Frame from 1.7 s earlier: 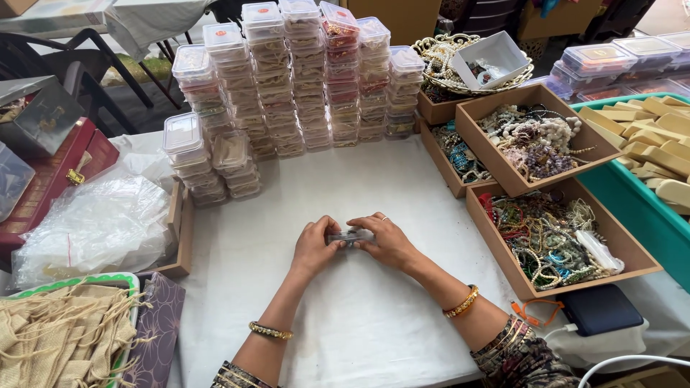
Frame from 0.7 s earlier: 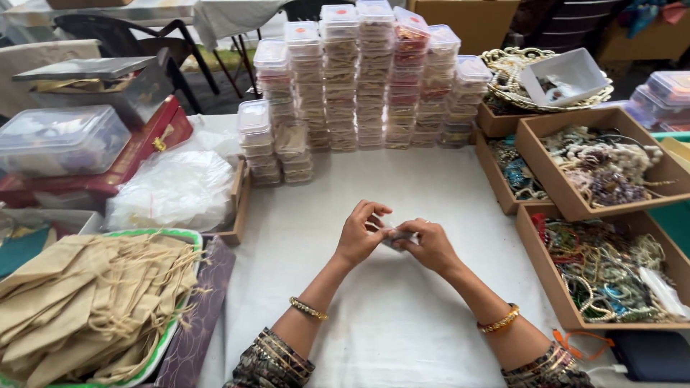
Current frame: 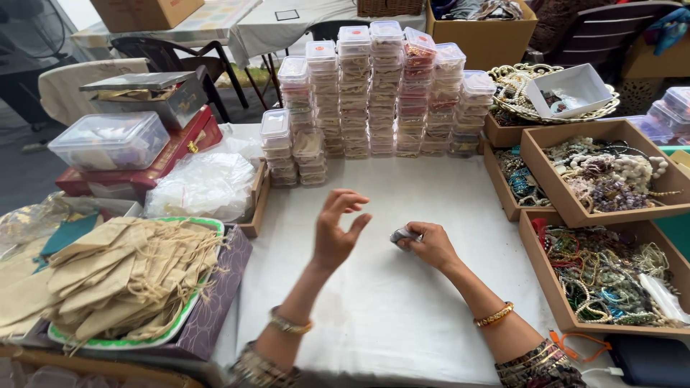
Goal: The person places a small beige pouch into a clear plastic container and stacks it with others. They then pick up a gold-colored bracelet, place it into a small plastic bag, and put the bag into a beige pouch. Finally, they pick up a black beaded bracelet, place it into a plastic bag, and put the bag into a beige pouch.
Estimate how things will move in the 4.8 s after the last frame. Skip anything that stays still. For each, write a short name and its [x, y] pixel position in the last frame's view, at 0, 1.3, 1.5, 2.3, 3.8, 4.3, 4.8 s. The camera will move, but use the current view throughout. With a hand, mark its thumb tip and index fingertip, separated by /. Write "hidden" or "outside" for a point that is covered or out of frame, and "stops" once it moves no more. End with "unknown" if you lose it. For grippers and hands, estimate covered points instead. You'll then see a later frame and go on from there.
small plastic bag with dark beaded bracelet: [403, 235] [396, 238] [395, 241] [404, 236] [430, 223] stops
clear hinged plastic container: hidden outside outside [337, 299] [334, 303] [293, 267] [297, 266]
left hand: [372, 218]/[365, 204] outside outside [326, 333]/[328, 312] [395, 251]/[394, 224] [360, 275]/[369, 254] [426, 269]/[424, 253]
right hand: [400, 242]/[401, 238] [393, 245]/[397, 237] [393, 250]/[395, 241] [399, 241]/[403, 233] [425, 225]/[431, 222] [429, 219]/[431, 222] [432, 222]/[434, 216]

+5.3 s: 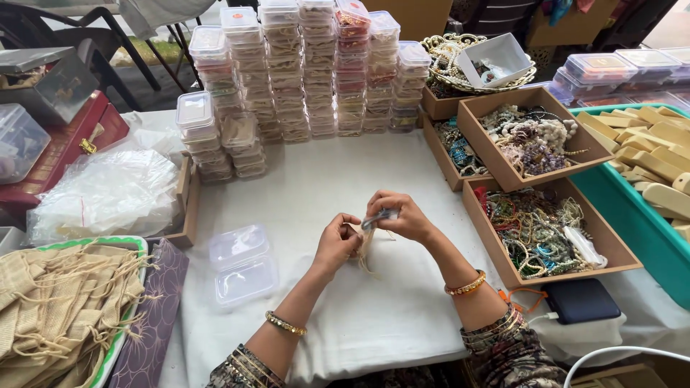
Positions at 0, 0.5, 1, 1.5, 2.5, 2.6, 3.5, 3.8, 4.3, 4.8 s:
small plastic bag with dark beaded bracelet: [377, 218] [372, 227] [358, 222] [350, 229] hidden hidden hidden hidden hidden hidden
beige drawstring pouch: [360, 239] [356, 237] [348, 235] [347, 242] [351, 231] [352, 232] [355, 233] [356, 233] [359, 223] [354, 230]
left hand: [360, 237]/[359, 225] [353, 229]/[353, 212] [344, 219]/[341, 204] [343, 221]/[341, 205] [348, 217]/[346, 225] [349, 217]/[347, 225] [339, 216]/[341, 214] [334, 218]/[351, 218] [319, 217]/[317, 202] [348, 217]/[343, 210]
right hand: [373, 225]/[369, 220] [367, 231]/[363, 229] [359, 229]/[357, 214] [354, 231]/[359, 228] [356, 224]/[358, 209] [357, 222]/[361, 217] [360, 219]/[361, 217] [361, 217]/[362, 212] [364, 211]/[366, 212] [358, 220]/[359, 218]

